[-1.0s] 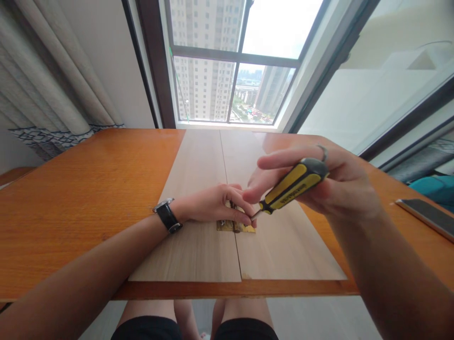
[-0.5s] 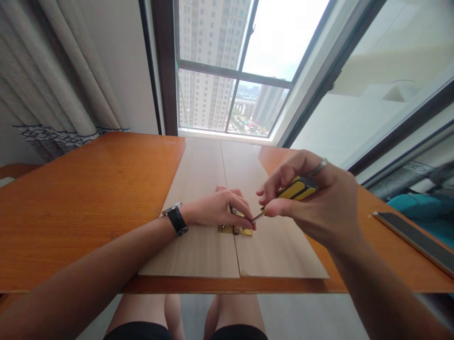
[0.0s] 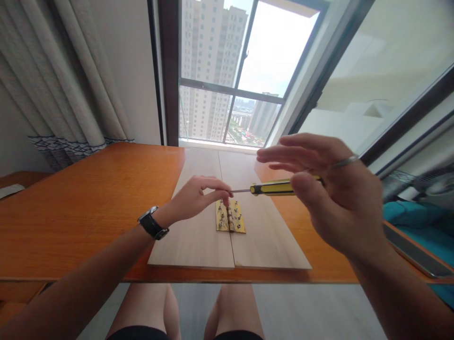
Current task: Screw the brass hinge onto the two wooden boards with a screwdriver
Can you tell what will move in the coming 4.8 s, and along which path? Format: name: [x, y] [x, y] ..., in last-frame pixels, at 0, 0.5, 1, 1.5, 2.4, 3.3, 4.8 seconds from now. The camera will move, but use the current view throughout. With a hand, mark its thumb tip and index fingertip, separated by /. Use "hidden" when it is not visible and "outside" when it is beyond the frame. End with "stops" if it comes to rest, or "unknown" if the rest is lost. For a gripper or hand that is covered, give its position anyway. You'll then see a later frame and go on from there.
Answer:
yellow and black screwdriver: [260, 190] [195, 177] [231, 199] [199, 216] [156, 204] [273, 214] hidden
left hand: [230, 192]/[232, 199] [174, 172]/[174, 177] [204, 181]/[202, 189] [191, 202]/[195, 201] [163, 193]/[181, 186] [249, 202]/[272, 195] [184, 214]/[191, 200]
right hand: [285, 174]/[278, 144] [253, 203]/[247, 190] [240, 214]/[233, 196] [199, 231]/[192, 203] [257, 256]/[247, 240] [267, 225]/[261, 208] unknown

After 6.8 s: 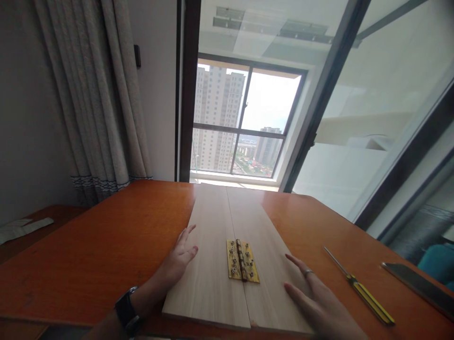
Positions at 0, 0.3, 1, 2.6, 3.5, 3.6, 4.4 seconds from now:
two wooden boards joined by a brass hinge: [238, 244] [239, 246] [241, 231] [238, 219] [235, 222] [234, 223] [227, 216]
left hand: [194, 246]/[194, 226] [193, 243]/[183, 226] unknown
right hand: [287, 281]/[287, 257] [298, 278]/[297, 251] [299, 258]/[289, 239] [305, 206]/[294, 191] unknown

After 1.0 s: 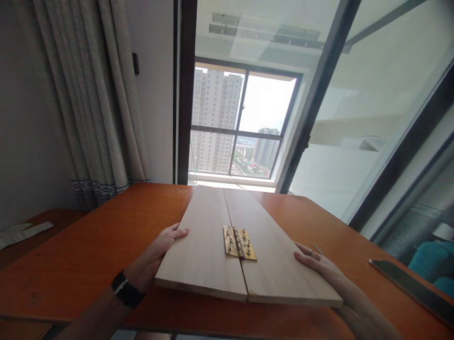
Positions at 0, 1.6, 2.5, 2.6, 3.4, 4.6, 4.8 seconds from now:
two wooden boards joined by a brass hinge: [236, 231] [232, 219] [229, 222] [228, 222] [222, 217] [225, 244] [223, 238]
right hand: [289, 256]/[281, 239] [294, 208]/[285, 193] unknown

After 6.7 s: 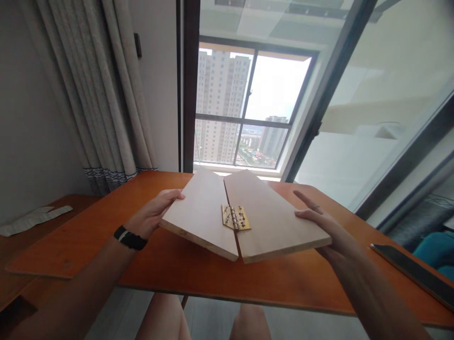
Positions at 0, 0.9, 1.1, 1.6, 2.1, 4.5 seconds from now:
two wooden boards joined by a brass hinge: [231, 209] [253, 205] [255, 207] [251, 209] [254, 202] [255, 219]
left hand: [187, 200]/[194, 193] [216, 222]/[217, 215] [212, 216]/[223, 215] [206, 221]/[213, 220] [210, 222]/[211, 223] [227, 212]/[228, 206]
right hand: [293, 213]/[294, 193] [266, 170]/[240, 156] [251, 182]/[225, 165] [283, 165]/[269, 137] unknown

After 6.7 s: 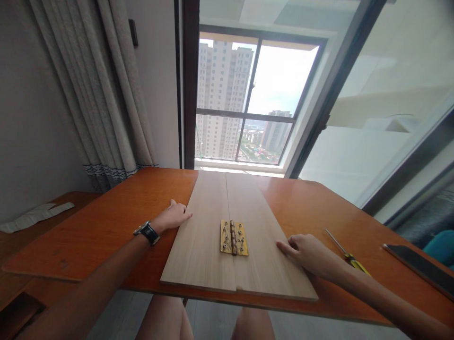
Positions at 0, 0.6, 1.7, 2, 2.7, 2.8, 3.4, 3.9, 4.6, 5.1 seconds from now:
yellow and black screwdriver: [351, 260] [351, 260] [351, 260] [351, 260] [330, 259] [327, 259] [305, 254] [345, 246] [404, 266] [404, 267]
two wooden boards joined by a brass hinge: [232, 225] [233, 224] [233, 224] [233, 224] [233, 224] [233, 224] [239, 223] [278, 221] [313, 227] [314, 226]
left hand: [194, 216]/[187, 219] [228, 245]/[231, 214] [230, 260]/[236, 223] [233, 257]/[235, 219] [196, 235]/[196, 220] [196, 235]/[197, 220] [207, 235]/[206, 228] [251, 230]/[247, 222] [292, 236]/[282, 224] [296, 237]/[285, 225]
right hand: [276, 242]/[292, 260] [277, 240]/[275, 237] [243, 256]/[239, 226] [242, 257]/[238, 225] unknown

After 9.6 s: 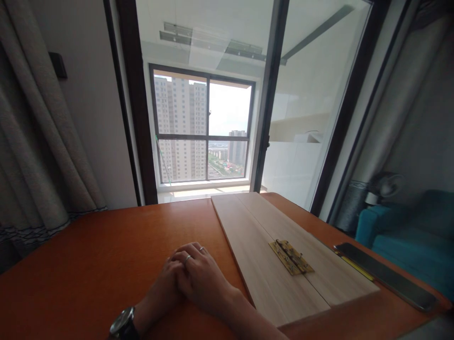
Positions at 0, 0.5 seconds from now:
left hand: [186, 273]/[192, 271] [194, 270]/[199, 274]
right hand: [182, 271]/[171, 264] [303, 237]/[305, 232]

